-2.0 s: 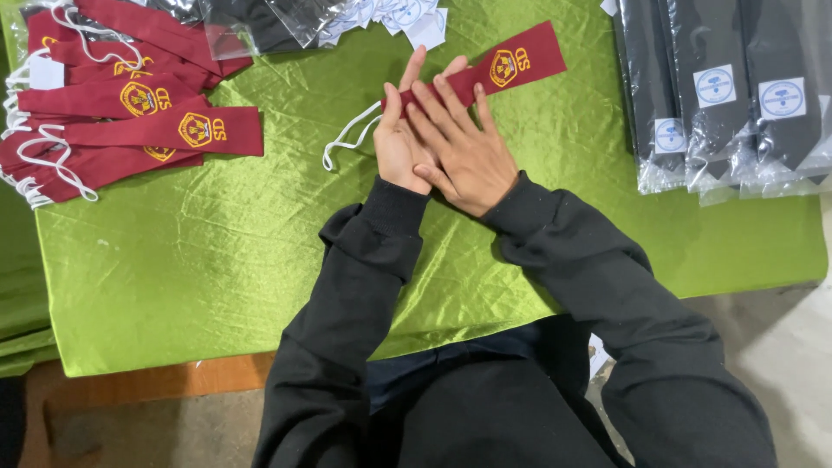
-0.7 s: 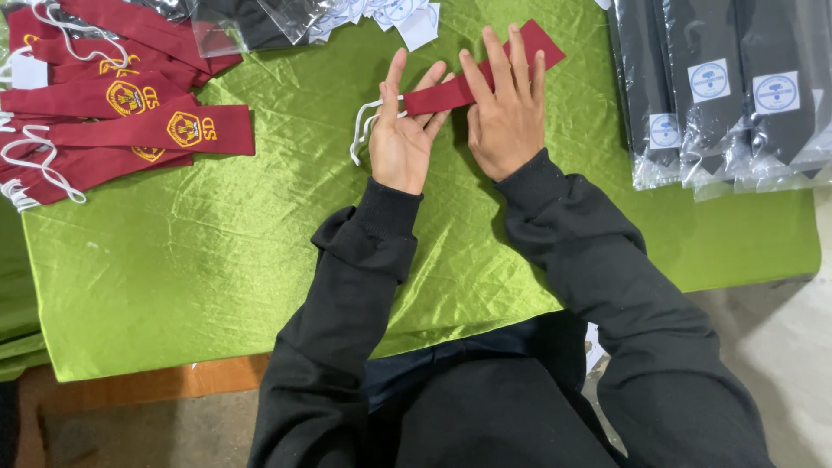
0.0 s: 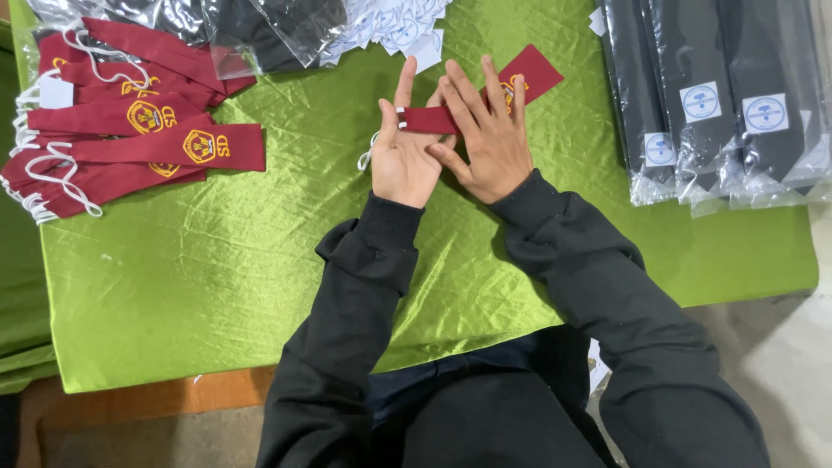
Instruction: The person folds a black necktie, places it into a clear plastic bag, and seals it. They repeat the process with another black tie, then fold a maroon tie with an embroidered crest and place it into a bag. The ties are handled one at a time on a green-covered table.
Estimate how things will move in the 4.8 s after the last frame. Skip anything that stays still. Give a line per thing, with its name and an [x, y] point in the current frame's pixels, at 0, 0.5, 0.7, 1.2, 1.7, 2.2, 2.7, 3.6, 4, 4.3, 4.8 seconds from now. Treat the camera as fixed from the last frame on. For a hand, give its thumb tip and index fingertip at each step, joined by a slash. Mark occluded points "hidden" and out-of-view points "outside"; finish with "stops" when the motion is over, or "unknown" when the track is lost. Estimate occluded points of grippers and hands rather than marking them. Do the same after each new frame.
maroon tie with gold crest and white cord: [478, 109] [401, 120] [416, 122] [415, 126] [416, 129] [400, 131] [397, 131] [394, 125] [383, 123] stops
left hand: [384, 99]/[411, 61] [244, 108]/[273, 73] [269, 88]/[214, 107] [500, 180]/[478, 165] [494, 144]/[421, 79] [407, 103]/[432, 75] [399, 104]/[431, 74] [382, 106]/[410, 74] [369, 102]/[394, 67] [372, 102]/[400, 67] [381, 102]/[411, 72]
right hand: [425, 150]/[441, 80] [486, 113]/[482, 108] [505, 84]/[505, 135] [487, 101]/[484, 99] [482, 107]/[492, 129] [424, 168]/[422, 104] [422, 160]/[422, 97] [436, 150]/[446, 79] [433, 148]/[442, 84] [434, 143]/[445, 81] [442, 136]/[479, 66]

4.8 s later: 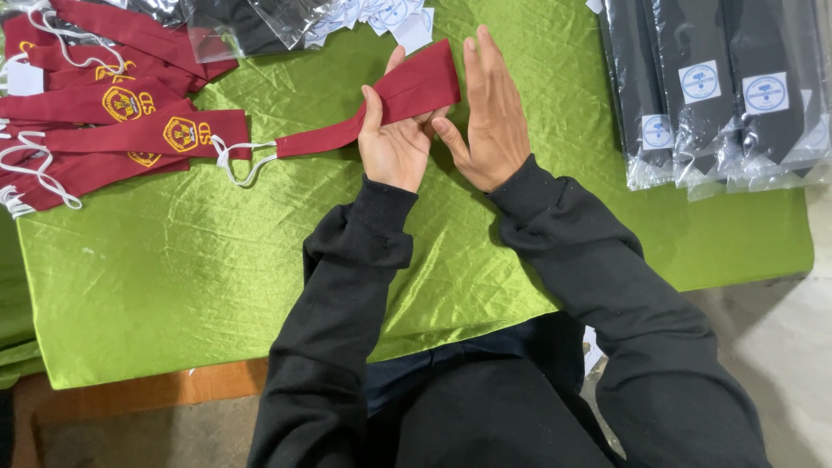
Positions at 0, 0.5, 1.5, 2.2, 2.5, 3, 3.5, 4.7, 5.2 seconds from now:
maroon tie with gold crest and white cord: [374, 110] [383, 108] [383, 109] [388, 108] [386, 108] [384, 108] [415, 91] [425, 87] [414, 93]
left hand: [367, 86]/[398, 53] [388, 87]/[422, 62] [388, 86]/[421, 69] [395, 88]/[428, 73] [393, 88]/[424, 63] [393, 87]/[423, 62] [385, 87]/[399, 61] [389, 86]/[405, 50] [388, 86]/[407, 51]
right hand: [431, 120]/[469, 46] [431, 120]/[449, 51] [440, 136]/[424, 74] [446, 126]/[426, 77] [454, 116]/[437, 66] [464, 102]/[443, 80] [496, 66]/[494, 74] [435, 127]/[436, 66] [434, 130]/[441, 64]

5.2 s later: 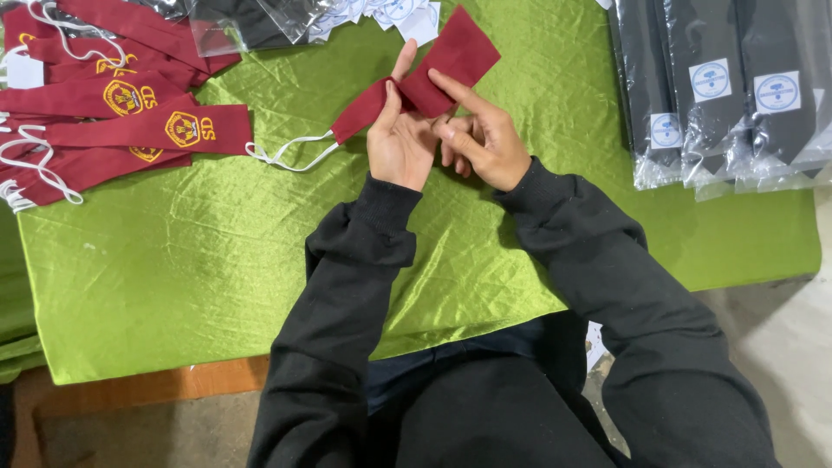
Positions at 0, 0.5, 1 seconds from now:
maroon tie with gold crest and white cord: [419, 90] [438, 79] [450, 83]
left hand: [393, 82]/[411, 46] [408, 86]/[415, 55] [402, 85]/[434, 60]
right hand: [439, 127]/[447, 60] [474, 98]/[468, 53] [442, 119]/[451, 60]

